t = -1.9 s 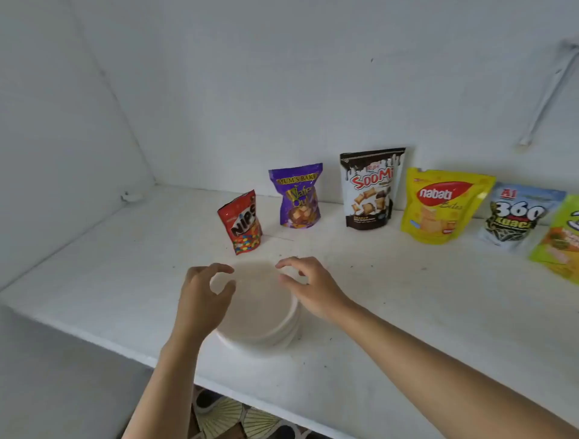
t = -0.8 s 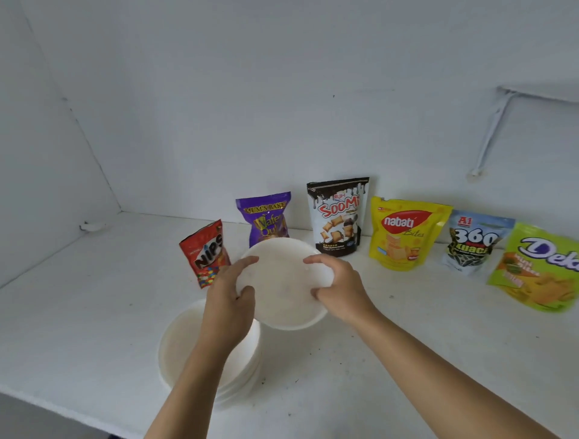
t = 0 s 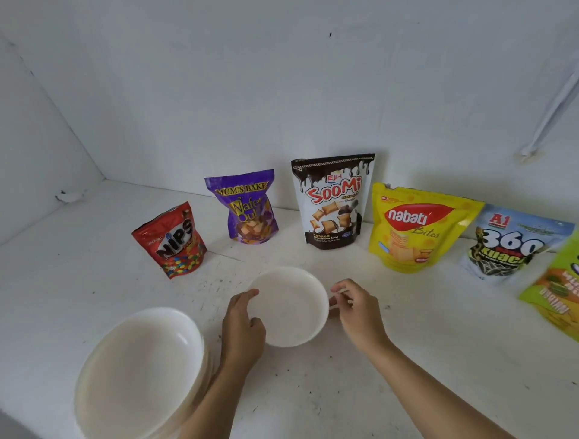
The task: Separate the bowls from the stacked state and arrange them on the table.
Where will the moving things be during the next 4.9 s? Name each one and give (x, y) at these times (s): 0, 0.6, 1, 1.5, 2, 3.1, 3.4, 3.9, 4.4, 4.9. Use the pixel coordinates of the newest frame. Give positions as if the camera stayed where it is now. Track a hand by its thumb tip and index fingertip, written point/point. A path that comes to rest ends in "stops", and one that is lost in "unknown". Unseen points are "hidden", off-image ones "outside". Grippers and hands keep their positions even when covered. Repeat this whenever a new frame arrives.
small white bowl: (140, 373) (140, 373) (140, 373) (136, 364) (187, 308) (374, 319) stops
small white bowl: hidden hidden hidden hidden (147, 355) (147, 355) (147, 355) (147, 355) (145, 361) (176, 308)
left hand: (251, 322)/(256, 290) (238, 276)/(231, 251) (128, 335)/(138, 318) (99, 355)/(124, 329) (146, 285)/(168, 262) (348, 317)/(359, 292) (353, 266)/(354, 256) (174, 292)/(177, 282) (97, 385)/(99, 352) (112, 332)/(122, 288)
right hand: (343, 298)/(333, 298) (288, 277)/(283, 273) (174, 342)/(171, 330) (191, 350)/(167, 316) (248, 299)/(223, 265) (413, 323)/(397, 301) (383, 280)/(377, 266) (213, 305)/(205, 294) (189, 340)/(176, 319) (228, 293)/(209, 274)

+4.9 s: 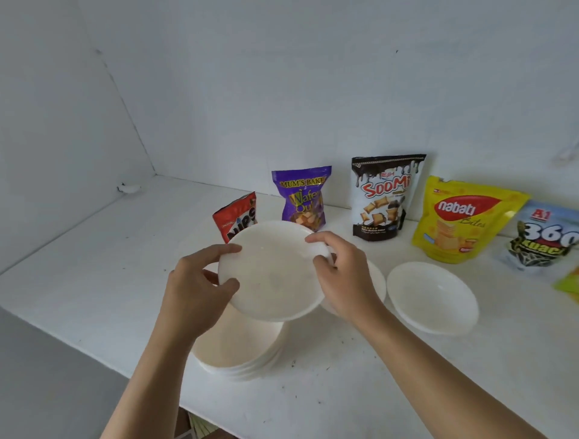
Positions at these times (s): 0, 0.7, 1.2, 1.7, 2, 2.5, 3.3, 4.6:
small white bowl: (274, 271) (517, 289) (512, 318) stops
large white bowl: (238, 339) (238, 339) (238, 339) (238, 339) (238, 339) (238, 339) (225, 298) (255, 270)
left hand: (234, 283)/(243, 247) (487, 277)/(490, 258) (496, 308)/(491, 291) (498, 273)/(497, 268) (413, 247)/(417, 246) (223, 296)/(222, 286) (172, 301)/(197, 275) (200, 251)/(224, 235)
right hand: (323, 258)/(307, 242) outside/(557, 265) (569, 321)/(545, 301) (543, 288)/(534, 277) (466, 260)/(463, 256) (287, 282)/(285, 278) (270, 284)/(247, 261) (303, 264)/(281, 238)

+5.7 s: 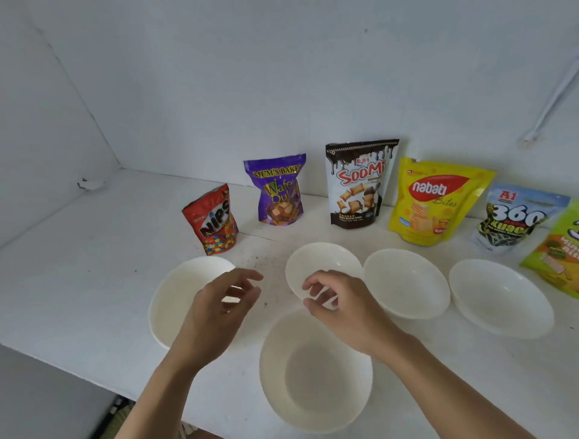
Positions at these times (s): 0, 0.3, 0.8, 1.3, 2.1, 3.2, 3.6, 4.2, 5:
large white bowl: (194, 303) (194, 303) (194, 305) (198, 294) (320, 252) (458, 389) stops
large white bowl: hidden hidden hidden (205, 313) (205, 313) (205, 313) (205, 313) (200, 301) (216, 278)
left hand: (255, 289)/(263, 281) (196, 287)/(203, 280) (162, 329)/(169, 303) (155, 317)/(166, 283) (265, 258)/(285, 225) (377, 347)/(386, 332) (238, 288)/(241, 292) (178, 309)/(177, 296) (171, 293)/(189, 265)
right hand: (305, 300)/(303, 293) (253, 274)/(252, 271) (238, 296)/(228, 275) (246, 280)/(234, 264) (367, 261)/(345, 223) (460, 351)/(453, 337) (336, 272)/(332, 269) (224, 289)/(217, 272) (257, 265)/(236, 246)

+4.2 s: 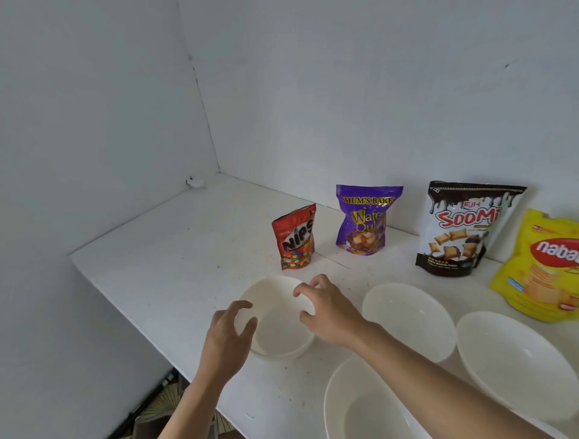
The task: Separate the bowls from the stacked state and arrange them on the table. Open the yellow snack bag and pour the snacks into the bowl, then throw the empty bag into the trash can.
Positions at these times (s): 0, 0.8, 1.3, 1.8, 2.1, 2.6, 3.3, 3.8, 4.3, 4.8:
large white bowl: (276, 316) (295, 297) (431, 304) outside outside outside stops
yellow Nabati snack bag: (546, 267) (546, 267) (546, 267) (546, 267) (546, 267) (546, 267) (546, 267) (560, 271) (553, 270) (472, 217)
left hand: (255, 318)/(256, 304) (255, 301)/(276, 280) (386, 301)/(425, 271) outside outside outside outside (551, 238)/(572, 237) (553, 239)/(578, 233) (473, 192)/(491, 172)
right hand: (300, 310)/(294, 291) (338, 295)/(321, 271) (516, 332)/(490, 280) outside outside outside outside outside outside (568, 204)/(578, 185)

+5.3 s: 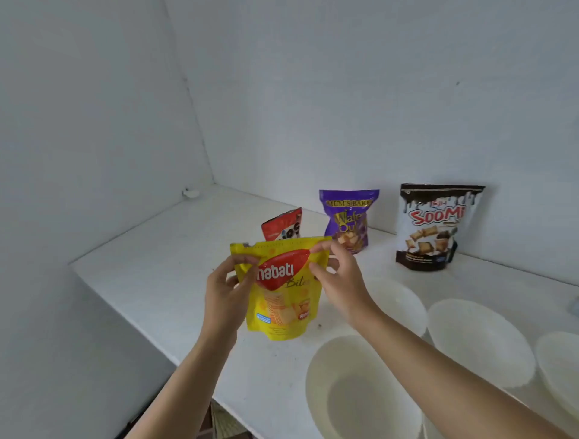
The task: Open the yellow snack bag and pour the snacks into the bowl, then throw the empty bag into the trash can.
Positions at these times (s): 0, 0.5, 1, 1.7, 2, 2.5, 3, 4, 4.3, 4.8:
yellow Nabati snack bag: (281, 287) (275, 302) (276, 304) (275, 300) (275, 300) (275, 301) (276, 302) (277, 314) (272, 306) (271, 312)
left hand: (255, 267)/(259, 266) (238, 282)/(236, 273) (231, 275)/(234, 272) (227, 274)/(229, 267) (226, 272)/(231, 265) (231, 268)/(238, 265) (237, 269)/(244, 266) (259, 280)/(265, 280) (247, 253)/(260, 256) (241, 256)/(259, 259)
right hand: (310, 265)/(308, 253) (301, 269)/(304, 256) (248, 273)/(238, 267) (245, 267)/(239, 262) (244, 265)/(237, 261) (244, 270)/(241, 260) (258, 262)/(260, 261) (265, 279)/(268, 277) (275, 282)/(283, 277) (269, 295)/(284, 288)

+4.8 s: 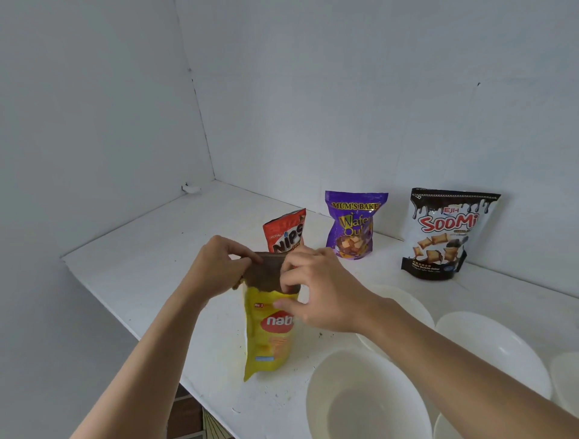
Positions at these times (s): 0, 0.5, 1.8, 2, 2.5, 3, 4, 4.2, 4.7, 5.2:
yellow Nabati snack bag: (271, 320) (289, 284) (326, 263) (323, 275) (311, 317) (322, 308) (324, 288) (333, 285) (348, 281) (339, 301)
left hand: (242, 258)/(261, 263) (276, 252)/(290, 264) (284, 233)/(283, 218) (275, 235)/(278, 226) (273, 269)/(277, 258) (286, 255)/(291, 239) (300, 221)/(303, 204) (317, 219)/(325, 201) (354, 219)/(357, 180) (317, 260)/(329, 234)
right hand: (272, 303)/(288, 296) (301, 236)/(307, 240) (389, 250)/(394, 229) (385, 274)/(395, 249) (372, 335)/(384, 307) (404, 332)/(417, 291) (394, 317)/(400, 307) (411, 326)/(411, 309) (412, 328)/(418, 318) (403, 330)/(412, 317)

